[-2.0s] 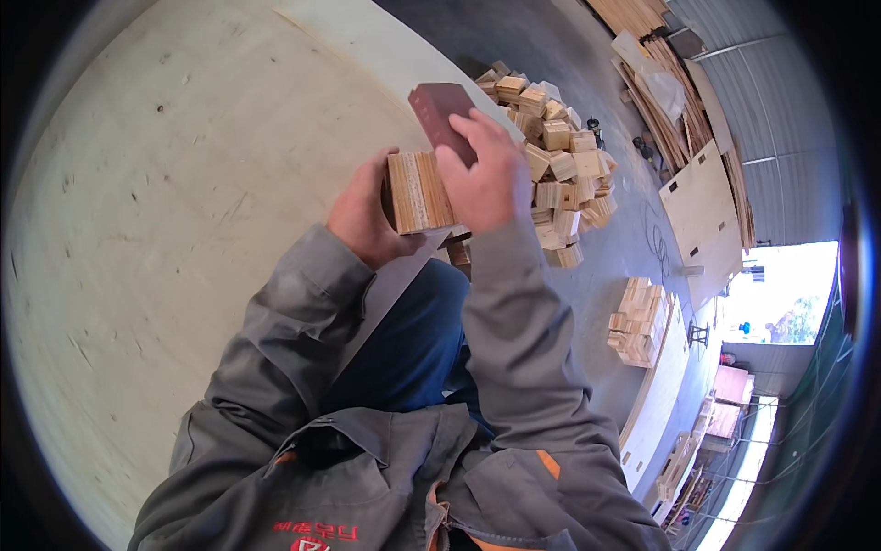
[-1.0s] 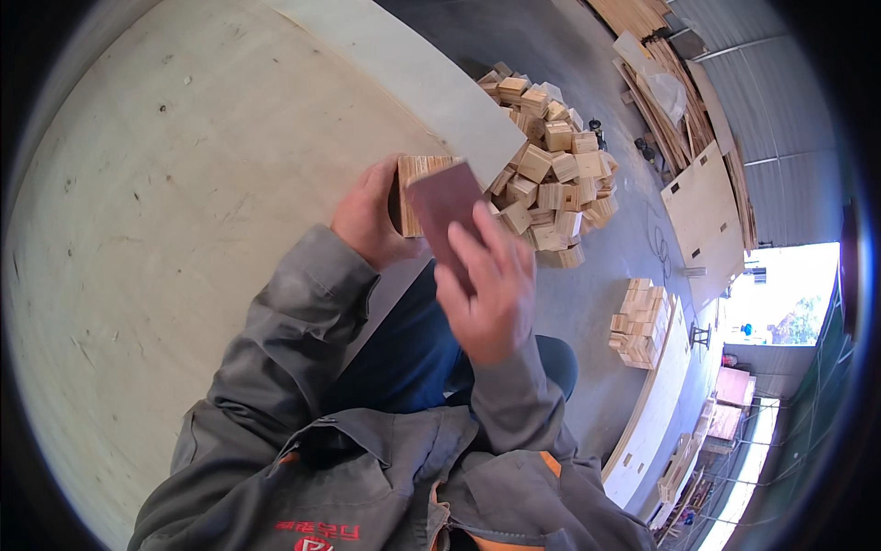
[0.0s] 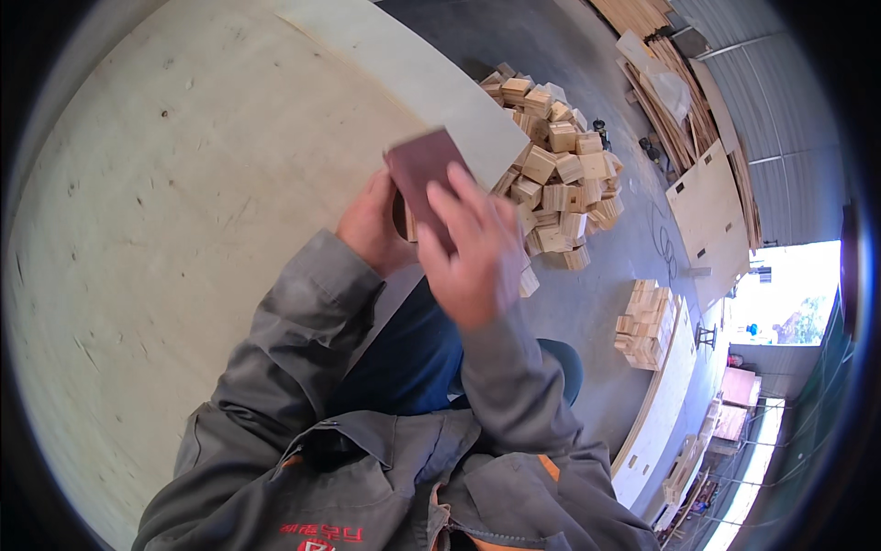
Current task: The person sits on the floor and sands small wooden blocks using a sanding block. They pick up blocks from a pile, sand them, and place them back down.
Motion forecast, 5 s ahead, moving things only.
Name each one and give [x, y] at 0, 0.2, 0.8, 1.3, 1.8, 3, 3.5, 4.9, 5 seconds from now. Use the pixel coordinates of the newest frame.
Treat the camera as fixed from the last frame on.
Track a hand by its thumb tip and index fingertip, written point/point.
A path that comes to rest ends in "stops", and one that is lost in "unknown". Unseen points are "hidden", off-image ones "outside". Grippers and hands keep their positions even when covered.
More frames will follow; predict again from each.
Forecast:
layered plywood block: [416, 209] [418, 201] [417, 201] [433, 198] [403, 207] [414, 203] [430, 201] [436, 204] [436, 206]
maroon sanding block: [432, 186] [429, 139] [428, 140] [439, 265] [443, 184] [438, 142] [466, 266] [496, 190] [506, 219]
right hand: [426, 229]/[434, 189] [421, 178]/[428, 140] [423, 177]/[430, 139] [433, 316]/[439, 276] [432, 237]/[442, 194] [435, 185]/[440, 148] [462, 312]/[469, 274] [504, 203]/[511, 183] [512, 229]/[519, 209]

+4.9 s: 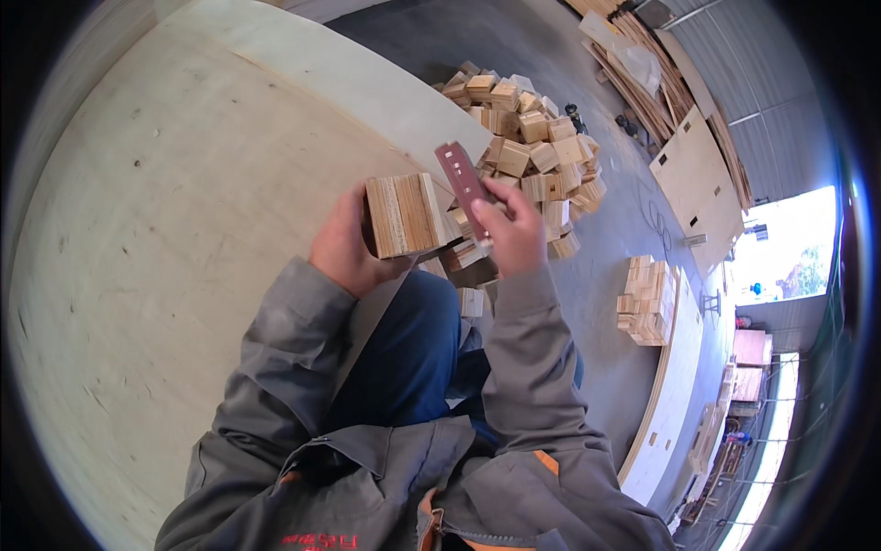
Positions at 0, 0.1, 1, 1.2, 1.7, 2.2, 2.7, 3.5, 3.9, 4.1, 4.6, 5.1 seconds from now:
layered plywood block: [405, 215] [405, 217] [403, 211] [405, 211] [394, 206] [396, 210] [398, 205] [400, 208] [401, 211] [398, 207] [396, 206] [387, 215]
maroon sanding block: [465, 191] [480, 219] [476, 235] [480, 237] [442, 245] [445, 217] [426, 144] [435, 160] [463, 242] [430, 155] [431, 245] [418, 225]
left hand: [413, 263]/[382, 185] [412, 263]/[383, 184] [407, 257]/[385, 178] [415, 252]/[370, 172] [398, 249]/[365, 176] [401, 251]/[370, 178] [405, 249]/[375, 179] [408, 249]/[378, 181] [404, 253]/[374, 181] [401, 251]/[372, 179] [403, 256]/[375, 184] [407, 249]/[377, 182]
right hand: [475, 204]/[480, 182] [486, 228]/[492, 207] [488, 253]/[496, 229] [489, 259]/[498, 234] [433, 287]/[443, 251] [442, 259]/[453, 219] [425, 179]/[435, 143] [445, 183]/[449, 158] [460, 276]/[473, 239] [432, 195]/[441, 158] [432, 288]/[432, 249] [419, 273]/[420, 230]

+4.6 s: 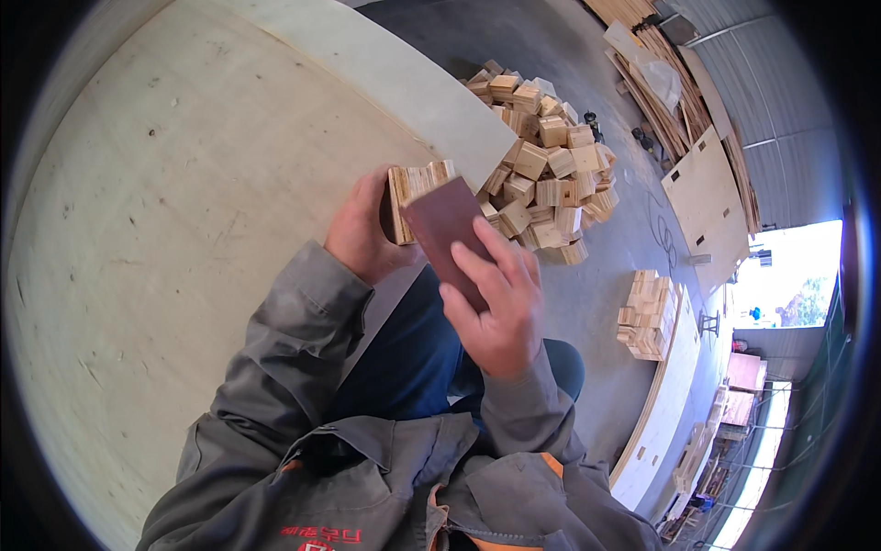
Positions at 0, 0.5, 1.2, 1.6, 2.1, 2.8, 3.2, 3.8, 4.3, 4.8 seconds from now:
layered plywood block: [416, 197] [407, 206] [407, 210] [406, 211] [421, 202] [425, 201] [429, 203] [434, 213] [423, 202] [407, 200]
maroon sanding block: [453, 240] [441, 219] [442, 210] [428, 173] [449, 265] [461, 256] [465, 142] [506, 248] [508, 240] [462, 247]
left hand: [419, 248]/[396, 173] [424, 242]/[400, 171] [422, 249]/[404, 173] [423, 250]/[403, 174] [424, 250]/[403, 178] [422, 249]/[403, 173] [430, 246]/[406, 171] [423, 255]/[408, 169] [420, 252]/[408, 161] [423, 250]/[376, 163]
right hand: [449, 283]/[454, 243] [437, 267]/[443, 224] [439, 257]/[446, 216] [434, 220]/[437, 180] [450, 315]/[454, 276] [460, 301]/[467, 264] [467, 179]/[474, 145] [505, 263]/[517, 245] [507, 264]/[524, 241] [451, 291]/[469, 256]

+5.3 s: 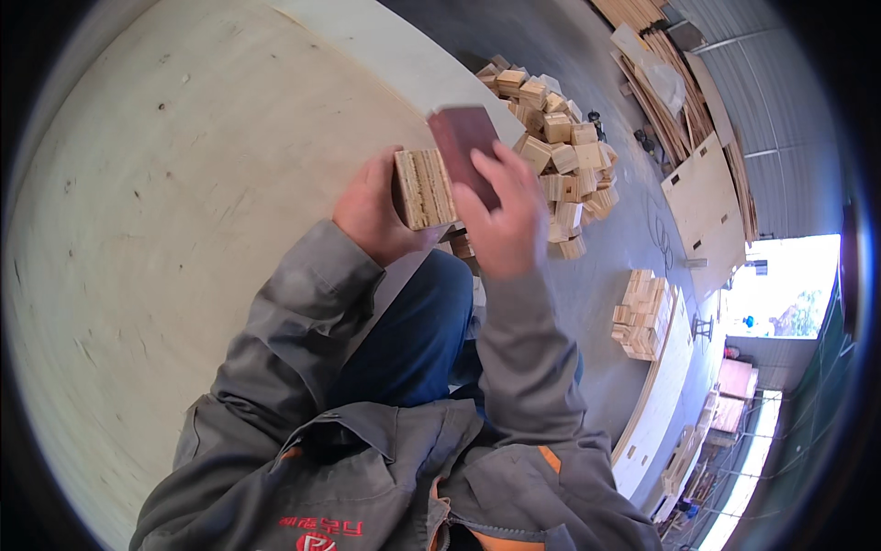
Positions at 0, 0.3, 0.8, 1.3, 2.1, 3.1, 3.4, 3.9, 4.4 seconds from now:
layered plywood block: [424, 189] [430, 189] [425, 191] [420, 188] [413, 191] [425, 192] [414, 193] [431, 190] [398, 178]
maroon sanding block: [469, 158] [490, 242] [475, 173] [452, 140] [433, 129] [465, 221] [450, 175] [473, 238] [438, 143]
left hand: [432, 228]/[405, 150] [430, 232]/[403, 149] [435, 227]/[409, 153] [436, 227]/[408, 155] [436, 229]/[417, 158] [438, 224]/[414, 157] [438, 231]/[415, 157] [432, 229]/[412, 156] [428, 214]/[421, 160]
right hand: [460, 192]/[476, 158] [475, 282]/[492, 244] [463, 211]/[480, 174] [447, 177]/[460, 141] [425, 170]/[435, 135] [448, 262]/[461, 223] [436, 216]/[449, 177] [451, 277]/[466, 238] [421, 199]/[438, 160]

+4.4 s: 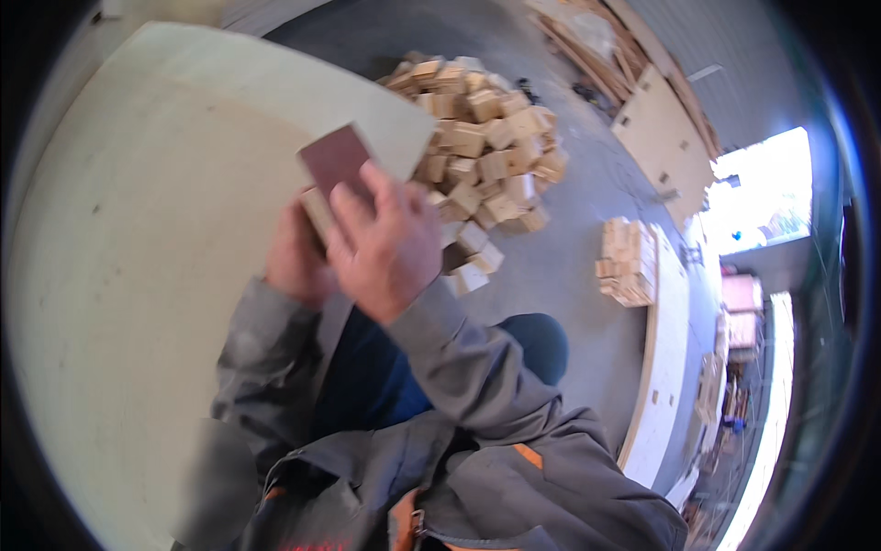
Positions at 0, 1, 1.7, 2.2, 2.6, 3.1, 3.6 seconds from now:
layered plywood block: [319, 216] [301, 218] [353, 219] [345, 221] [355, 218] [317, 219] hidden
maroon sanding block: [341, 172] [362, 207] [399, 239] [360, 156] [394, 250] [365, 176] [299, 170]
left hand: [358, 241]/[337, 191] [292, 214]/[312, 188] [374, 254]/[332, 190] [372, 252]/[337, 189] [367, 255]/[328, 190] [332, 226]/[323, 187] [281, 213]/[313, 200]
right hand: [342, 231]/[345, 189] [358, 260]/[364, 228] [401, 283]/[395, 245] [366, 198]/[359, 164] [396, 293]/[391, 255] [356, 232]/[364, 194] [293, 223]/[298, 200]

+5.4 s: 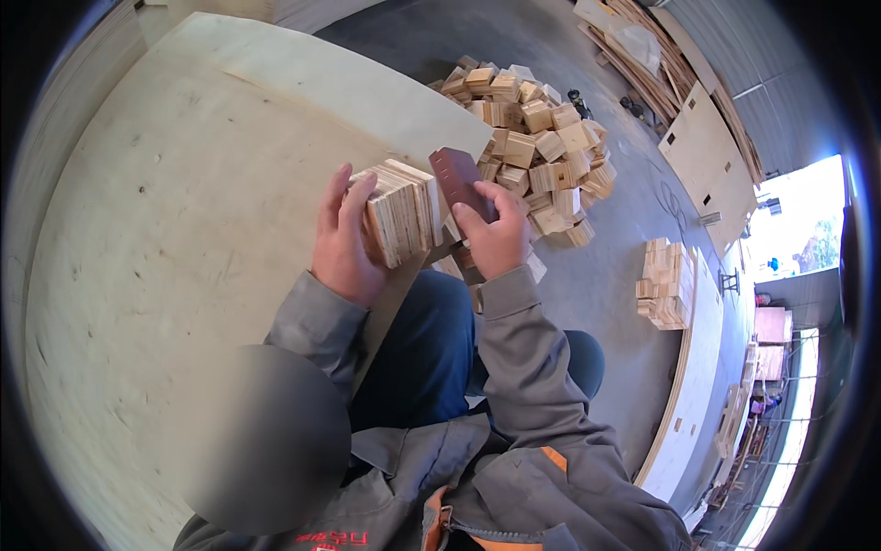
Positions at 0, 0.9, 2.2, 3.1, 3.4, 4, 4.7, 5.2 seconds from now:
layered plywood block: [398, 212] [383, 219] [524, 375] [611, 352] [640, 311] stops
maroon sanding block: [463, 189] [435, 182] stops
left hand: [411, 247]/[369, 178] [408, 261]/[340, 171] [343, 227]/[326, 183] [292, 230]/[283, 183] [323, 230]/[316, 186] [371, 236]/[365, 199] [389, 248]/[386, 213] [372, 264]/[369, 221]
right hand: [458, 208]/[477, 186] [458, 211]/[464, 180] [544, 382]/[537, 379] [618, 364]/[611, 364] [553, 369]/[545, 370] [578, 366]/[573, 369] [513, 268]/[523, 254] [497, 302]/[518, 317]

